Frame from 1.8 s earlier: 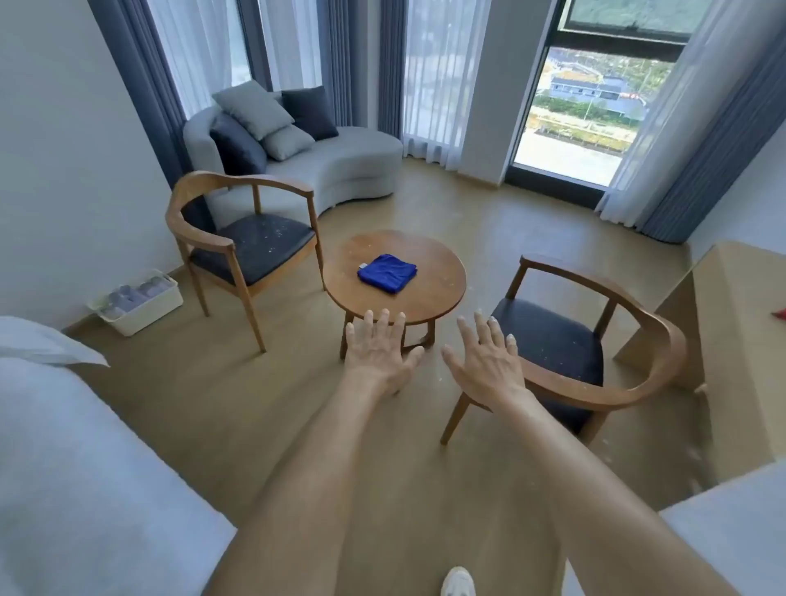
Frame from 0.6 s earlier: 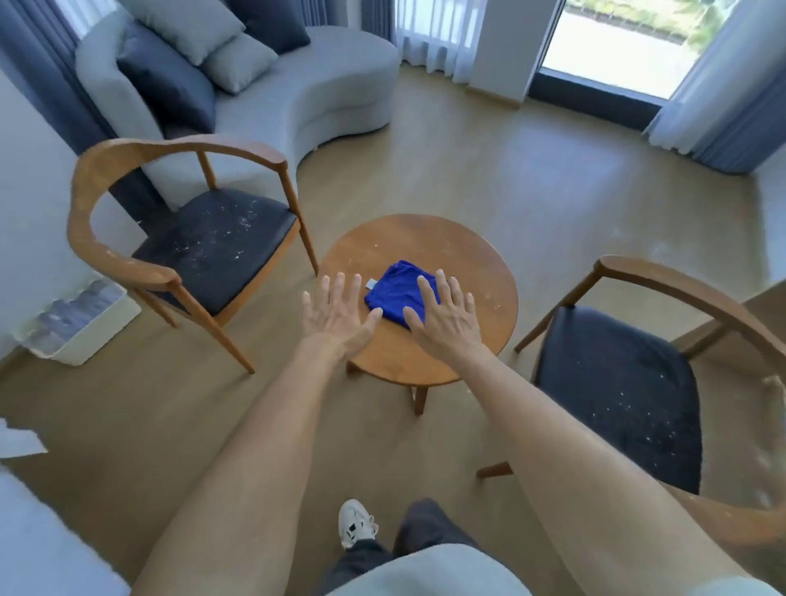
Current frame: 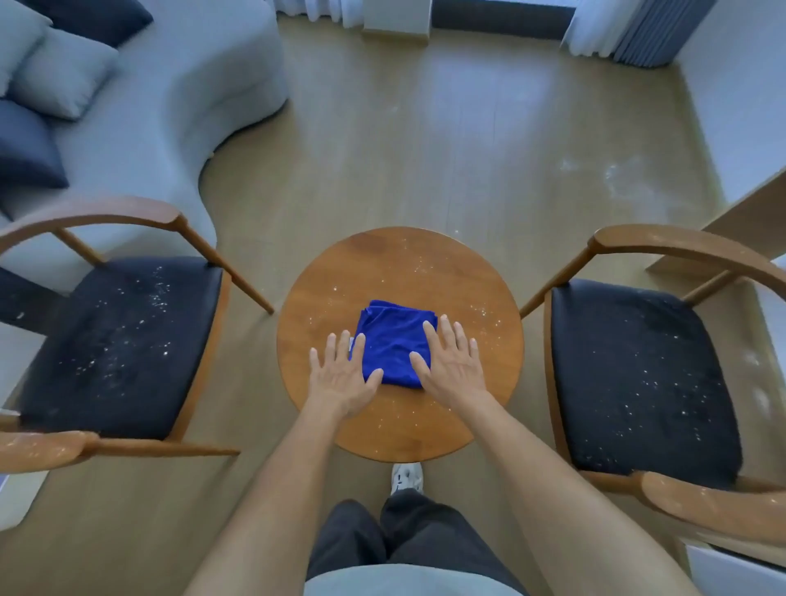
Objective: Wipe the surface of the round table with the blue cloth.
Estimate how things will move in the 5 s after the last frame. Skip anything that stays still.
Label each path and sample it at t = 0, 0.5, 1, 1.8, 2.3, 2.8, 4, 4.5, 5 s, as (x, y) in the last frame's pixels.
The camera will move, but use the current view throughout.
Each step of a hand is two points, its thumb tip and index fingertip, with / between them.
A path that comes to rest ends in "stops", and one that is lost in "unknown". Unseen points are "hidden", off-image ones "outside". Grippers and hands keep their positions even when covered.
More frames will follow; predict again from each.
blue cloth: (395, 342) (395, 342) (395, 342) (398, 321) (402, 336) (429, 350) (439, 323) (390, 400) (477, 422)
left hand: (379, 365)/(358, 331) (377, 363)/(378, 333) (367, 374)/(374, 358) (366, 318)/(372, 304) (342, 330)/(347, 315) (365, 322)/(364, 318) (389, 357)/(389, 308) (382, 343)/(389, 309) (380, 351)/(389, 310)
right hand: (415, 351)/(430, 319) (387, 357)/(402, 333) (414, 393)/(408, 371) (418, 323)/(415, 306) (390, 342)/(408, 314) (421, 358)/(427, 339) (418, 326)/(431, 305) (370, 386)/(395, 376) (455, 403)/(482, 402)

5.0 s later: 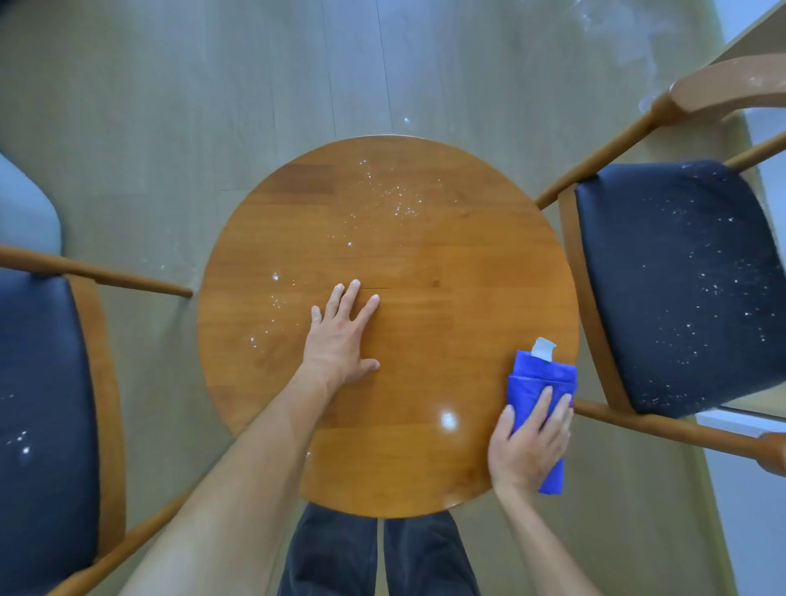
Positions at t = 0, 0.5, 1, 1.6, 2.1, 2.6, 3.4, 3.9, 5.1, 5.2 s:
blue cloth: (538, 418) (469, 411) (408, 387) (314, 433) (316, 424) (246, 409) (222, 308) (245, 286) (514, 237) (482, 230)
left hand: (380, 361)/(375, 292) (374, 355)/(373, 292) (353, 350)/(369, 294) (322, 330)/(326, 297) (352, 426)/(331, 378) (268, 402)/(256, 362) (246, 298)/(233, 264) (267, 280)/(257, 248) (271, 301)/(254, 268) (271, 303)/(254, 270)
right hand: (508, 407)/(541, 391) (469, 437)/(461, 391) (391, 410)/(393, 371) (290, 427)/(307, 391) (431, 373)/(438, 338) (440, 373)/(440, 339) (439, 370)/(437, 338) (442, 373)/(437, 340) (489, 221)/(522, 201) (444, 208)/(479, 192)

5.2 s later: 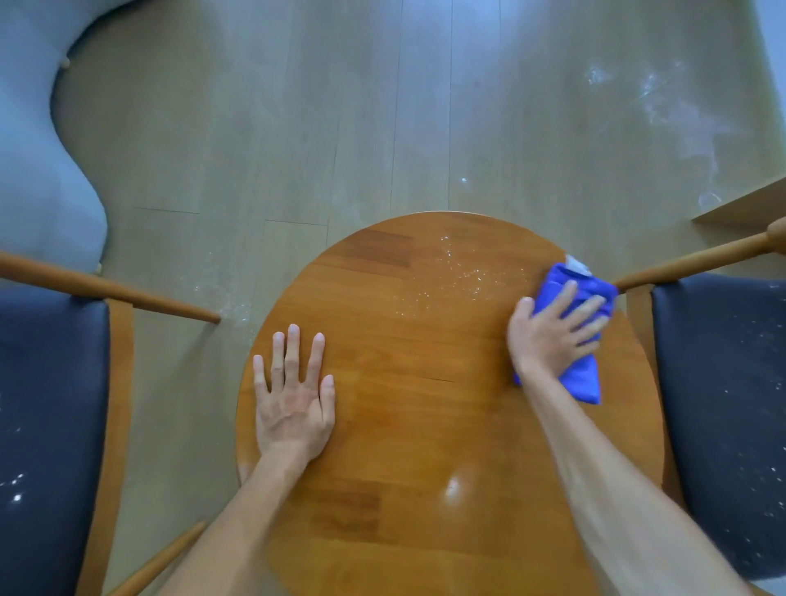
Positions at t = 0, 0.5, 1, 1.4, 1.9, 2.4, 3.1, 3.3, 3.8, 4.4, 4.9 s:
blue cloth: (565, 332) (542, 287) (346, 295) (630, 355) (321, 332) (393, 321) (384, 456) (271, 407) (477, 544) (576, 516) outside
left hand: (324, 377)/(311, 335) (325, 378)/(312, 336) (323, 378)/(309, 338) (325, 377)/(313, 336) (307, 353)/(277, 316) (416, 354)/(422, 310) (396, 493)/(421, 451) (294, 430)/(292, 393) (445, 517)/(439, 468) (315, 487)/(308, 442) (313, 487)/(306, 443)
right hand: (526, 301)/(565, 289) (514, 281)/(535, 255) (322, 319)/(316, 279) (609, 337)/(650, 339) (369, 326)/(369, 287) (470, 362)/(478, 330) (481, 368)/(477, 332) (480, 369)/(479, 330) (499, 483)/(511, 436) (548, 505)/(573, 467) outside/(419, 593)

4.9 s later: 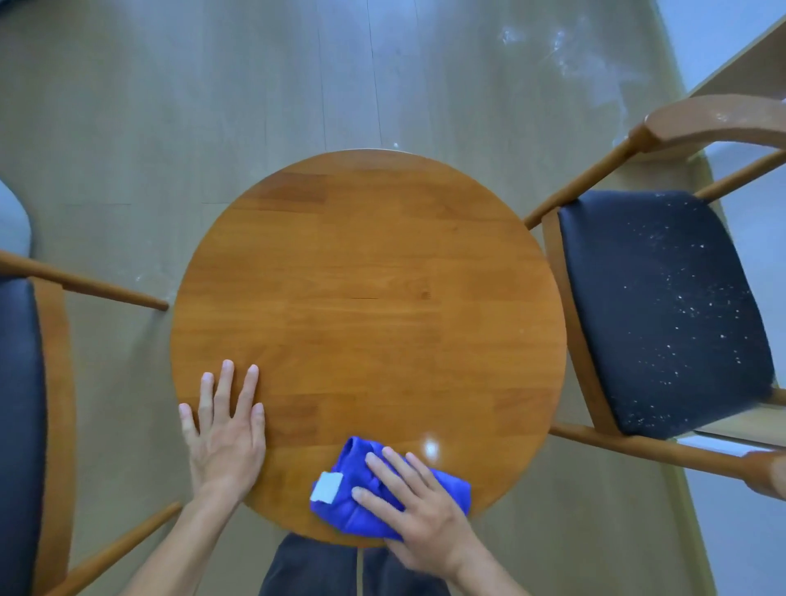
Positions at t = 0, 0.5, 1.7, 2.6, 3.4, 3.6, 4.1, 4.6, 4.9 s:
blue cloth: (393, 493) (357, 370) (475, 220) (489, 359) (274, 456) (385, 495) (302, 411) (499, 315) (267, 374)
left hand: (255, 406)/(246, 372) (257, 408)/(246, 374) (344, 335)/(298, 291) (339, 333)/(294, 278) (234, 353)/(227, 322) (234, 354)/(227, 323) (225, 343)/(230, 325) (214, 337)/(223, 321) (207, 353)/(201, 329)
right hand: (386, 512)/(361, 479) (324, 392)/(333, 339) (447, 211)/(487, 194) (460, 352)/(492, 338) (254, 496)/(246, 436) (395, 533)/(364, 483) (267, 439)/(284, 382) (463, 315)/(497, 294) (234, 397)/(247, 346)

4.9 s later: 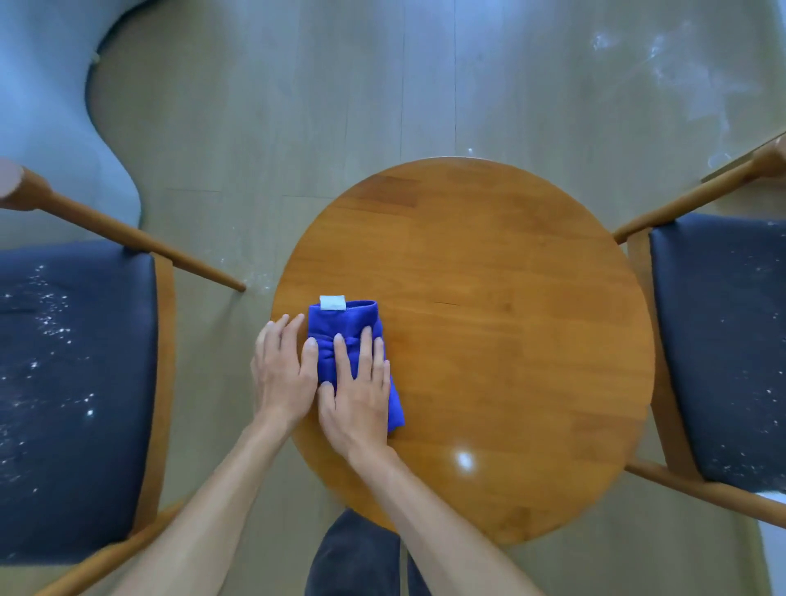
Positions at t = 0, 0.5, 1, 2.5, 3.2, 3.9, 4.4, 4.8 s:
blue cloth: (355, 365) (410, 396) (315, 361) (429, 374) (434, 370) (486, 314) (466, 317) (490, 314)
left hand: (308, 339)/(299, 315) (452, 407)/(446, 356) (343, 356)/(327, 322) (370, 417)/(368, 398) (394, 400)/(403, 386) (444, 315)/(428, 296) (431, 274)/(416, 291) (432, 316)/(440, 300)
right hand: (327, 382)/(339, 336) (497, 367)/(502, 339) (496, 367)/(502, 335) (499, 390)/(489, 387) (419, 403)/(408, 348) (537, 301)/(524, 284) (498, 319)/(509, 320) (518, 300)/(512, 286)

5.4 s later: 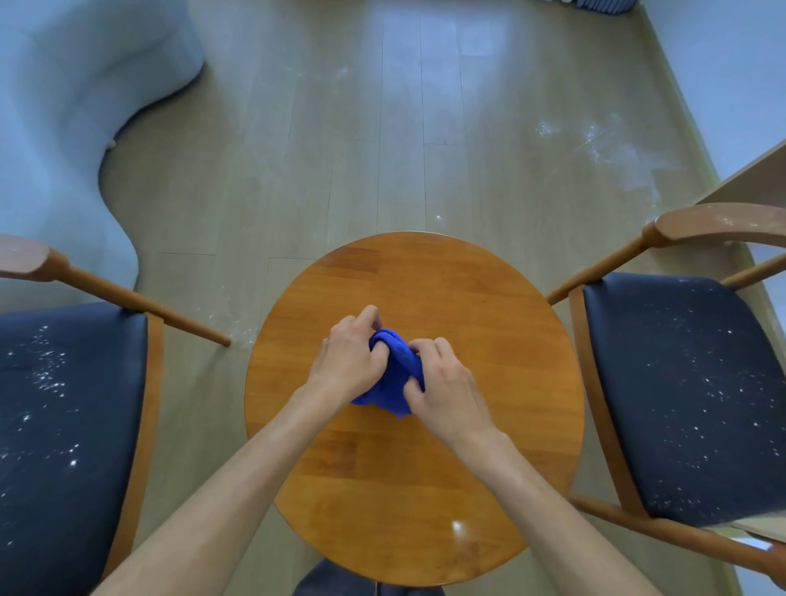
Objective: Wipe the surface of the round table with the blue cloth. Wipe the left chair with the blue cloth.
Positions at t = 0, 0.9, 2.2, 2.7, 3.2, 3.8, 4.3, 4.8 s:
blue cloth: (393, 371) (399, 344) hidden hidden outside outside outside (25, 348)
left hand: (378, 337)/(381, 332) (392, 353)/(391, 330) unknown
right hand: (415, 375)/(407, 349) (408, 370)/(415, 298) unknown

